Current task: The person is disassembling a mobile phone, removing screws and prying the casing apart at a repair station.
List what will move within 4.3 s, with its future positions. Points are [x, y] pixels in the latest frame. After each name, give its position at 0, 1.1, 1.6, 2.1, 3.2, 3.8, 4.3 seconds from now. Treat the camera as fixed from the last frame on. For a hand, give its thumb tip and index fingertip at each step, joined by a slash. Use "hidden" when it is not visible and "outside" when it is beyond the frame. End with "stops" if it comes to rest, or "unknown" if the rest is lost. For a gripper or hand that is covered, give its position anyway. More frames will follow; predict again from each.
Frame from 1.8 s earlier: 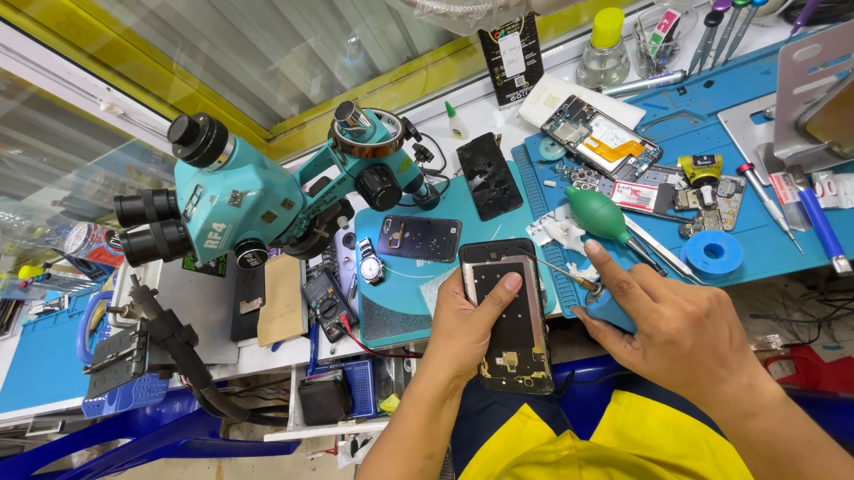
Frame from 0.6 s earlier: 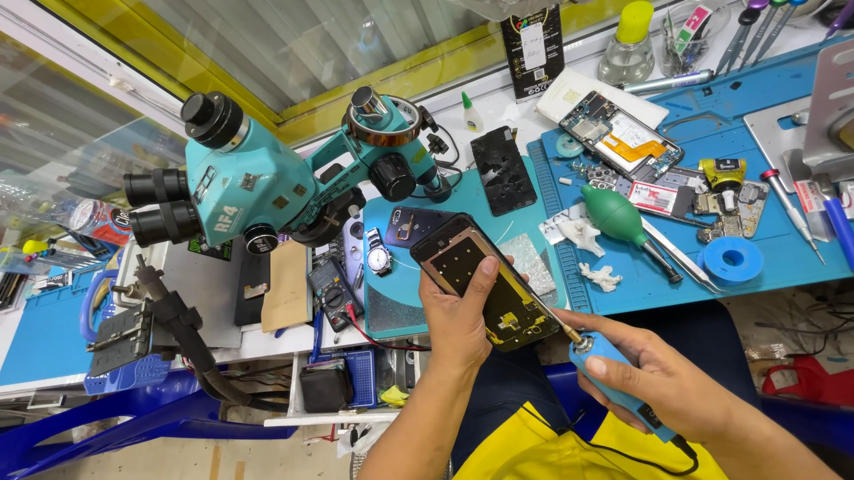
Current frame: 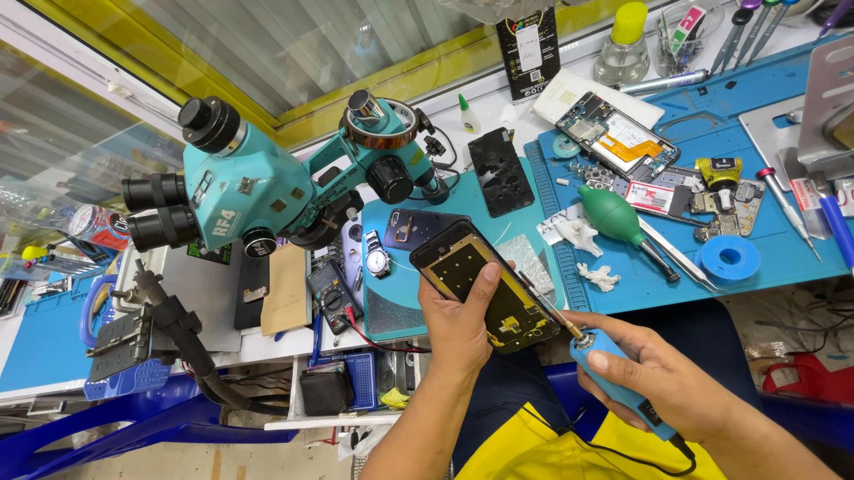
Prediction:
blue rotary tool: [618, 376] [607, 335] [605, 332] [606, 326] [621, 380] [612, 324] [605, 328]
left hand: [492, 267]/[465, 249] [497, 264]/[475, 244] [495, 263]/[477, 244] [501, 267]/[484, 248] [498, 274]/[463, 248] [506, 273]/[480, 249] [505, 270]/[482, 246]
right hand: [586, 352]/[544, 318] [579, 342]/[577, 272] [577, 338]/[578, 269] [578, 329]/[580, 260] [586, 358]/[542, 314] [587, 332]/[585, 259] [579, 332]/[578, 265]

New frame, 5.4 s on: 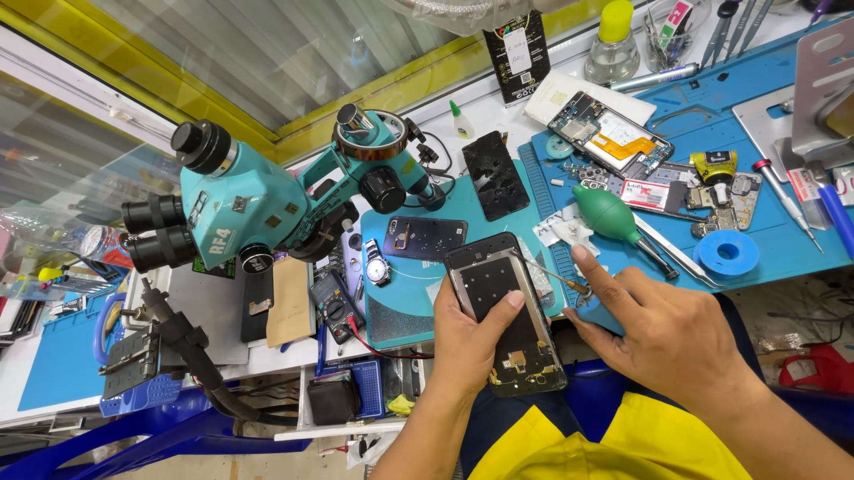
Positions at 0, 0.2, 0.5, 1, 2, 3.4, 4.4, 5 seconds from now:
black phone chassis: [506, 313] [486, 290] [484, 289] [483, 291] [489, 299] [503, 319] stops
blue rotary tool: [599, 311] [622, 347] [612, 373] [608, 374] [605, 362] [607, 321] [606, 316] [605, 310]
left hand: [519, 295]/[493, 264] [503, 280]/[487, 261] [494, 276]/[465, 254] [497, 280]/[468, 259] [506, 290]/[471, 258] [515, 291]/[489, 254] [522, 295]/[496, 259] [522, 296]/[498, 261]
right hand: [573, 314]/[578, 250] [595, 333]/[559, 275] [581, 354]/[539, 308] [577, 356]/[537, 311] [577, 343]/[538, 314] [581, 330]/[576, 260] [580, 323]/[577, 254] [582, 319]/[583, 247]

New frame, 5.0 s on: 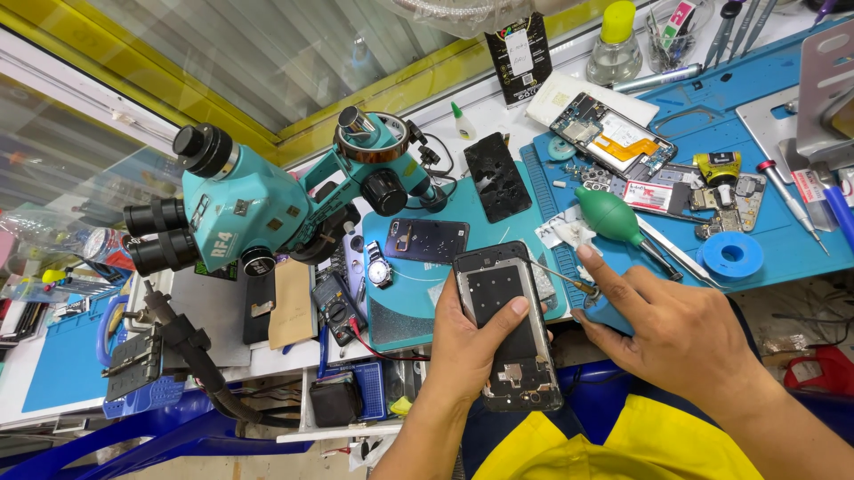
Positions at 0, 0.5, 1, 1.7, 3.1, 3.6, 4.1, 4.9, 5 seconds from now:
black phone chassis: [508, 325] [504, 321] [504, 322] [507, 326] [479, 296] [480, 297] [482, 298] [479, 297] [467, 291]
blue rotary tool: [607, 312] [612, 317] [608, 312] [607, 310] [612, 340] [603, 336] [605, 334] [614, 331] [629, 332]
left hand: [523, 299]/[499, 263] [523, 298]/[488, 257] [523, 299]/[492, 258] [525, 303]/[495, 259] [490, 282]/[464, 255] [492, 285]/[462, 253] [496, 286]/[466, 252] [486, 286]/[456, 252] [477, 287]/[439, 248]
right hand: [584, 321]/[585, 249] [587, 323]/[584, 258] [586, 319]/[584, 251] [584, 315]/[583, 249] [593, 352]/[578, 278] [581, 342]/[568, 274] [587, 344]/[578, 272] [585, 337]/[595, 259] [595, 350]/[602, 256]

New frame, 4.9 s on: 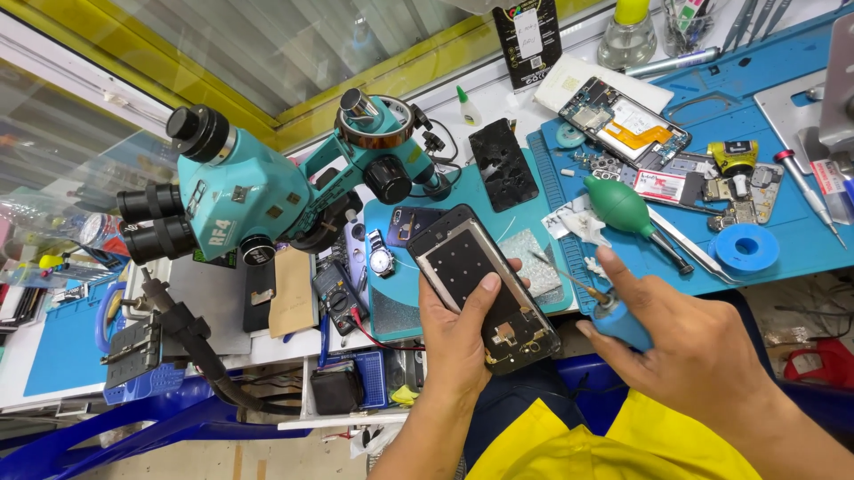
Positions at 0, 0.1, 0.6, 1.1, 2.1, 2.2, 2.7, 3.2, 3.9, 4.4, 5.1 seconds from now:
black phone chassis: [483, 289] [472, 283] [454, 278] [442, 276] [431, 327] [430, 329] [464, 256] [471, 252] stops
blue rotary tool: [623, 325] [638, 327] [639, 391] [627, 390] [593, 352] [595, 352] [585, 290] [573, 281] stops
left hand: [491, 278]/[460, 243] [482, 279]/[442, 238] [475, 277]/[417, 241] [464, 274]/[400, 241] [461, 322]/[377, 293] [459, 319]/[375, 291] [455, 245]/[430, 222] [473, 241]/[446, 220] [478, 239]/[455, 219] stops
right hand: [591, 331]/[605, 251] [602, 345]/[611, 249] [603, 361]/[553, 312] [598, 377]/[566, 306] [560, 355]/[583, 273] [562, 358]/[586, 271] [563, 290]/[580, 241] [553, 281]/[564, 238] stops

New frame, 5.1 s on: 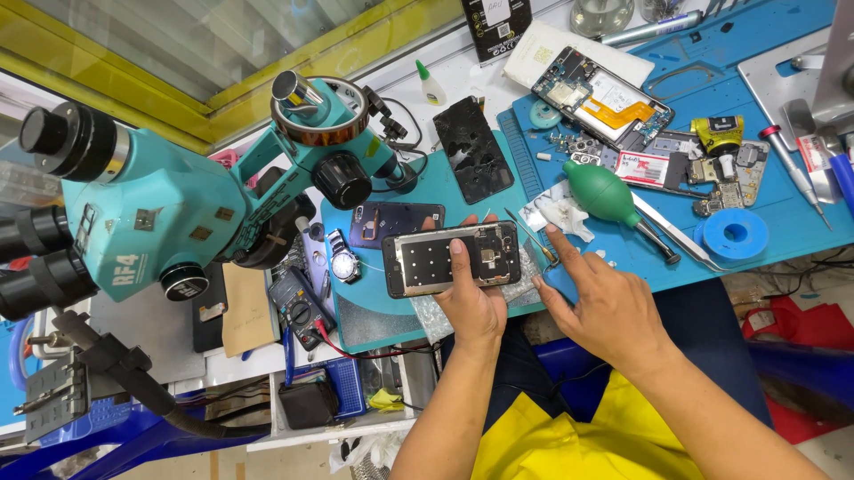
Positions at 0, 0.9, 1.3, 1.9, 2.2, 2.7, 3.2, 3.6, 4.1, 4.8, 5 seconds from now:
black phone chassis: [451, 259] [437, 254] [441, 254] [445, 254] [448, 253] [449, 247] [455, 245] [456, 251] [437, 257] [400, 324] [442, 295]
blue rotary tool: [560, 283] [563, 298] [565, 293] [569, 291] [574, 289] [576, 287] [585, 288] [617, 275] [615, 316] [524, 321] [498, 323]
green rubber air blower: [600, 193] [600, 193] [600, 193] [600, 193] [600, 193] [600, 193] [600, 193] [600, 193] [600, 193] [600, 193] [584, 183]
left hand: [455, 245]/[426, 221] [439, 233]/[422, 216] [453, 240]/[419, 218] [458, 243]/[425, 219] [463, 243]/[432, 217] [453, 235]/[434, 214] [465, 237]/[438, 209] [465, 245]/[444, 211] [437, 244]/[428, 203] [383, 316]/[374, 266] [416, 291]/[418, 249]
right hand: [541, 282]/[546, 230] [540, 307]/[538, 254] [543, 301]/[539, 250] [544, 296]/[541, 245] [545, 294]/[543, 241] [551, 293]/[554, 237] [559, 299]/[561, 234] [579, 285]/[613, 206] [590, 318]/[608, 260] [484, 249]/[505, 246] [583, 209]/[600, 159]

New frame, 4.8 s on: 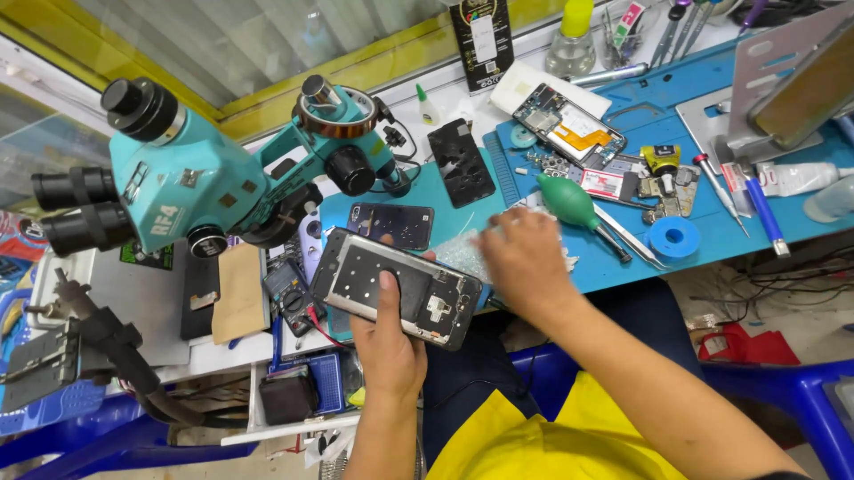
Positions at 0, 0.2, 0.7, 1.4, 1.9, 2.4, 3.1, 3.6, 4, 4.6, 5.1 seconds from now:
black phone chassis: [396, 288] [433, 269] [480, 264] [498, 255] [497, 259] [462, 259] [450, 264] [462, 265] stops
blue rotary tool: [501, 282] [481, 282] [429, 283] [429, 283] [429, 283] hidden hidden hidden hidden hidden hidden
green rubber air blower: [567, 201] [554, 192] [667, 243] [599, 264] [636, 262] [532, 200] [531, 227] stops
dark-handled precision screwdriver: [612, 244] [612, 244] [612, 244] [612, 244] [612, 244] [612, 244] [613, 211] [545, 266] [543, 269] [539, 275] [537, 275]
left hand: [384, 276]/[376, 241] [412, 261]/[414, 232] [476, 252]/[468, 233] [496, 243]/[493, 226] [534, 262]/[503, 234] [479, 252]/[443, 224] [464, 258]/[415, 221] [491, 264]/[442, 219] [497, 265]/[451, 223] [503, 269]/[462, 227] [500, 267]/[463, 223]
right hand: [469, 238]/[487, 237] [553, 213]/[567, 172] [814, 177]/[629, 225] [679, 159]/[585, 260] [777, 170]/[622, 247] [514, 224]/[531, 178] [629, 234]/[615, 193] [568, 299]/[536, 254] [567, 300]/[536, 256] [563, 308]/[536, 268] [556, 306]/[534, 266]

